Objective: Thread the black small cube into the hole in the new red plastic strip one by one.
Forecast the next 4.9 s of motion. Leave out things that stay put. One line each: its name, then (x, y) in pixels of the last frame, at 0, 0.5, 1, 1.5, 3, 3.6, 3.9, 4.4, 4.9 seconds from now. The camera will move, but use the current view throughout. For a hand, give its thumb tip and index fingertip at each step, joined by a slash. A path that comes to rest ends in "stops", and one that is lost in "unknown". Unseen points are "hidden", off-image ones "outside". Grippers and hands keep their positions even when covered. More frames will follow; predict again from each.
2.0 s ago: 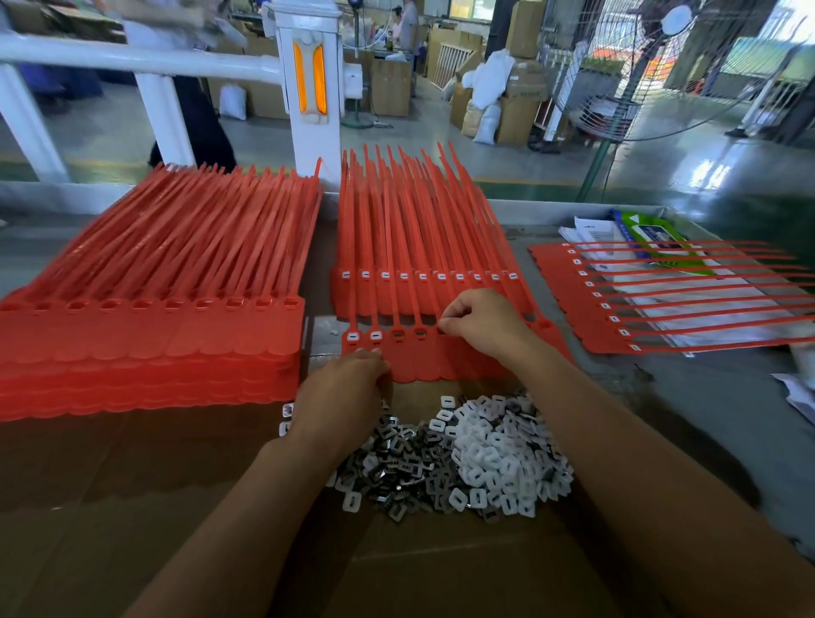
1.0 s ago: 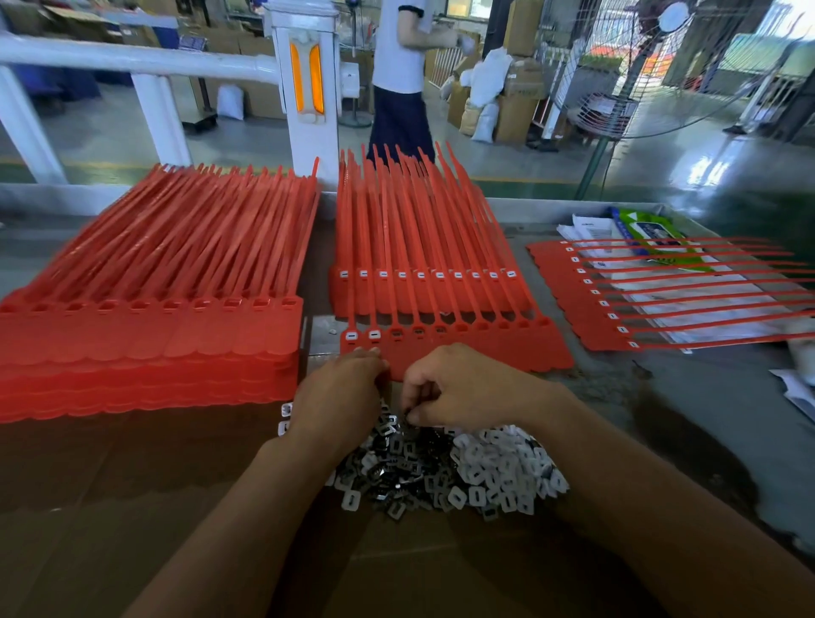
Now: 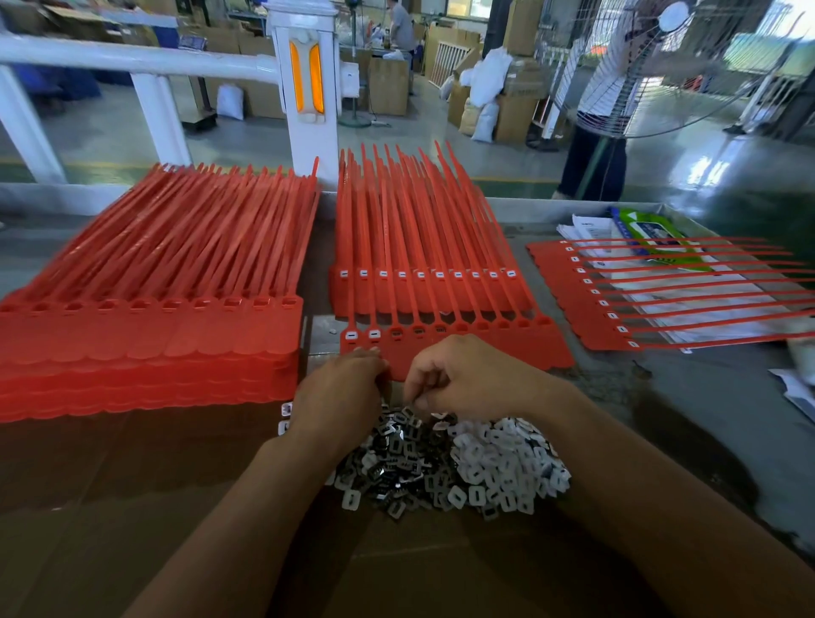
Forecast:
small black metal insert: (415, 408) (469, 317) (458, 329) stops
small black metal insert: hidden hidden hidden hidden (407, 416) (444, 340) (483, 314) (478, 324) (481, 328)
right hand: (412, 405)/(399, 404) (470, 316)/(464, 311) (458, 326)/(451, 321) (458, 329)/(455, 322) (401, 416)/(402, 409) (437, 347)/(436, 338) (481, 317)/(479, 312) (482, 318)/(472, 316) (480, 327)/(473, 320)

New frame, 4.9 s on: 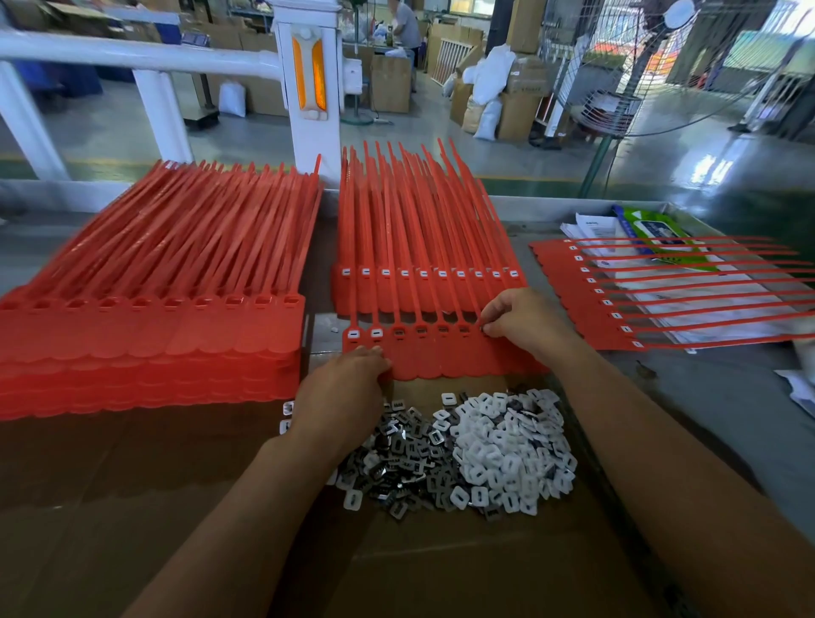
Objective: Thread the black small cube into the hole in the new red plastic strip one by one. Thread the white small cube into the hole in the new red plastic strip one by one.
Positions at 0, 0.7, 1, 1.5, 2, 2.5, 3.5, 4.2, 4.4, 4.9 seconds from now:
small black metal insert: hidden hidden hidden (391, 405) (449, 346) (506, 309) (502, 326) stops
left hand: (367, 371)/(393, 345) (367, 370)/(393, 346) (368, 370)/(393, 349) (369, 375)/(392, 365) (366, 373)/(392, 350) stops
right hand: (482, 326)/(476, 319) (475, 315)/(471, 313) (413, 385)/(406, 380) (389, 407)/(379, 395) (440, 350)/(445, 345) (504, 307)/(500, 301) (501, 330)/(496, 320) (499, 320)/(497, 310) (461, 340)/(461, 333) (400, 420)/(402, 408)

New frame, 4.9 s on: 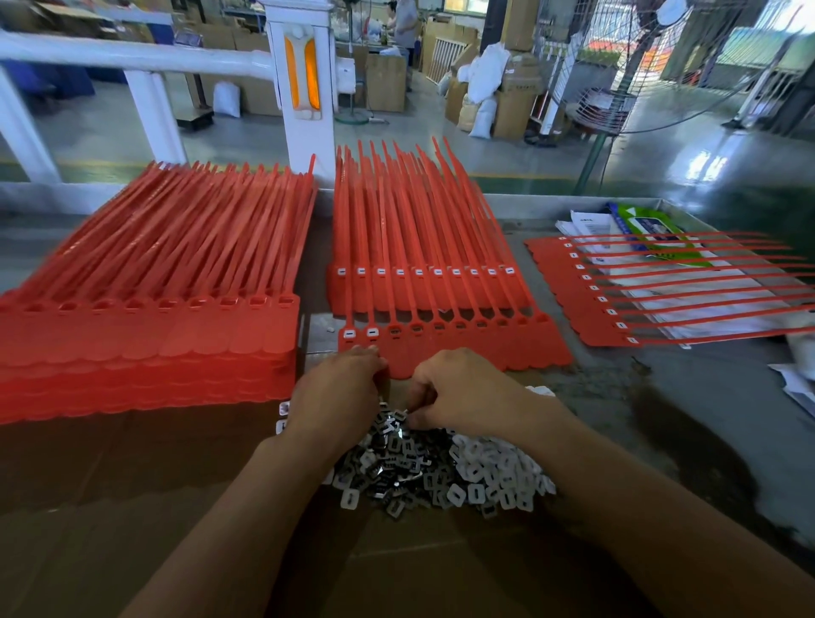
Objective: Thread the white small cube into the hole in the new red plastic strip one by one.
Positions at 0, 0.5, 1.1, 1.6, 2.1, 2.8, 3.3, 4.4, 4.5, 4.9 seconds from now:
small black metal insert: hidden hidden hidden hidden hidden hidden (413, 393) (508, 310) (526, 309) (525, 318)
right hand: (398, 417)/(400, 405) (403, 404)/(396, 403) (407, 394)/(406, 399) (397, 416)/(398, 408) (410, 396)/(409, 402) (422, 378)/(407, 379) (411, 400)/(408, 397) (510, 309)/(501, 309) (529, 304)/(519, 307) (527, 316)/(518, 318)

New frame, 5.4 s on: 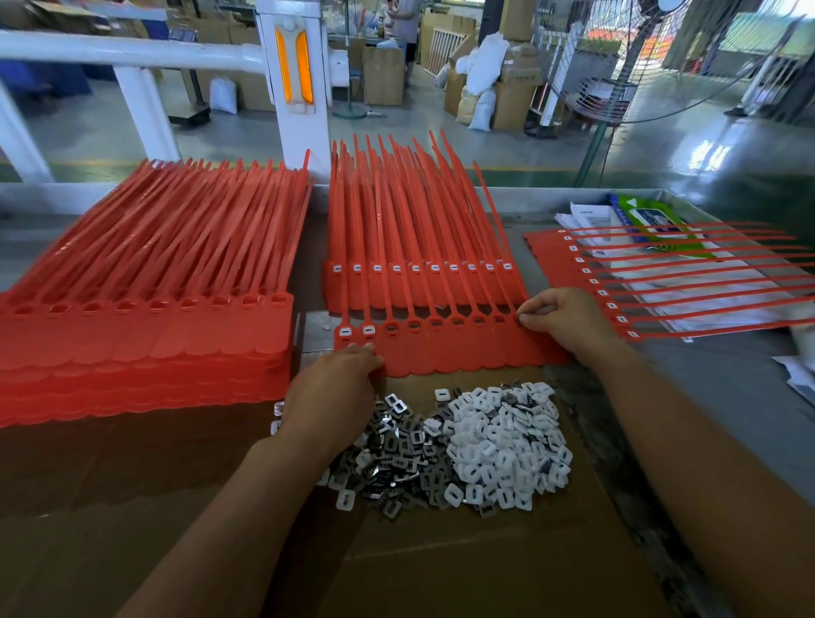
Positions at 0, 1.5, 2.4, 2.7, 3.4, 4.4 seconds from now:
small black metal insert: hidden hidden (385, 397) (403, 359) (545, 304) (539, 312)
right hand: (516, 318)/(514, 312) (487, 317)/(489, 313) (384, 388)/(373, 384) (404, 354)/(393, 357) (544, 302)/(538, 301) (539, 310)/(540, 303)

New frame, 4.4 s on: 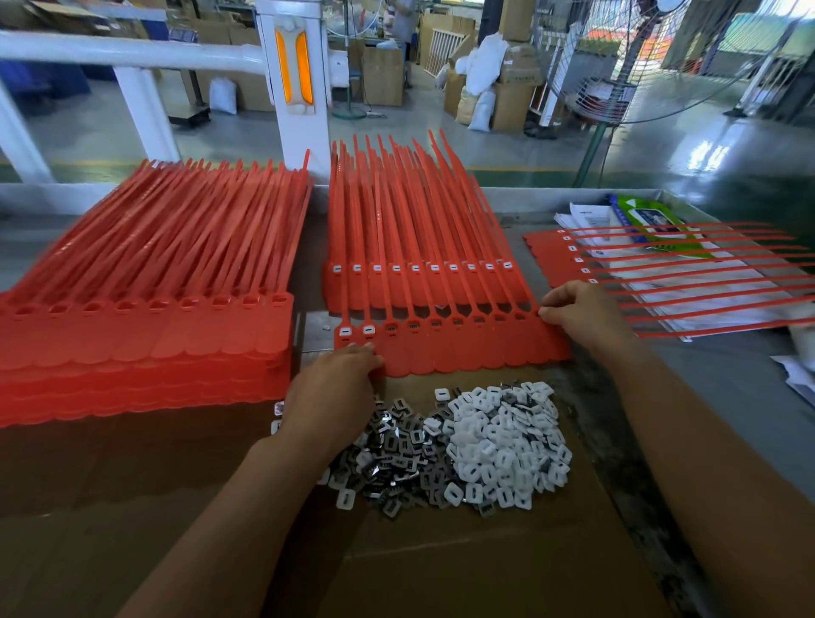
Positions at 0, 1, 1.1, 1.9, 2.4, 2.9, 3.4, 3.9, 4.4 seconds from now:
small white plastic insert: hidden hidden hidden hidden hidden hidden hidden (453, 405) (453, 370)
right hand: (538, 310)/(539, 303) (426, 395)/(427, 389) (417, 378)/(423, 374) (384, 324)/(377, 320) (383, 326)/(377, 317) (384, 325)/(384, 314) (388, 373)/(382, 361) (450, 407)/(437, 397) (449, 368)/(433, 368)

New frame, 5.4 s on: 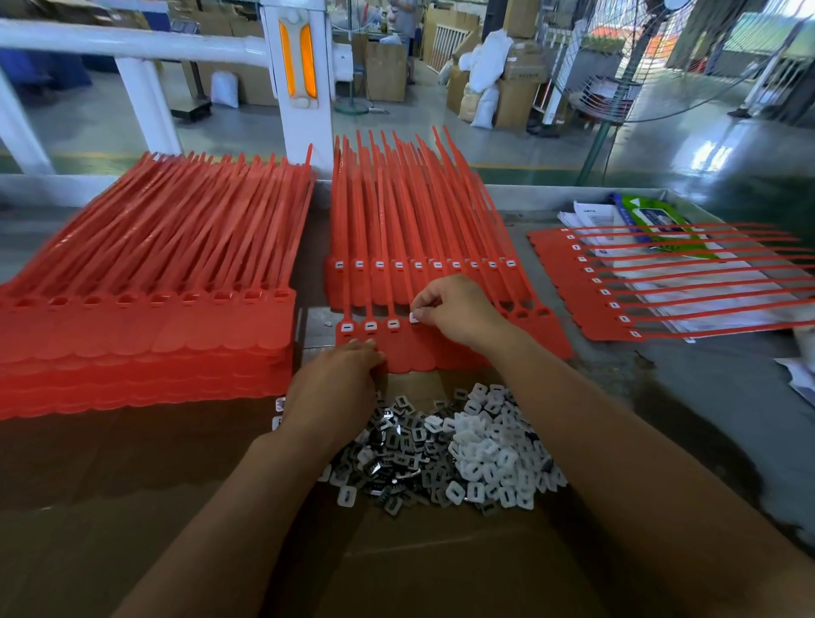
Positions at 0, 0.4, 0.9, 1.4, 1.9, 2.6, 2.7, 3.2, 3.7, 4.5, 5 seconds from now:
small white plastic insert: hidden hidden hidden hidden hidden (476, 393) (476, 391) (471, 338) (459, 308) (438, 319) (436, 321)
right hand: (412, 310)/(406, 311) (415, 314)/(409, 316) (410, 319)/(406, 318) (409, 322)/(419, 314) (429, 330)/(432, 326) (472, 391)/(468, 385) (471, 388)/(473, 383) (463, 323)/(463, 335) (460, 308)/(442, 296) (434, 316)/(430, 313) (431, 320)/(429, 315)

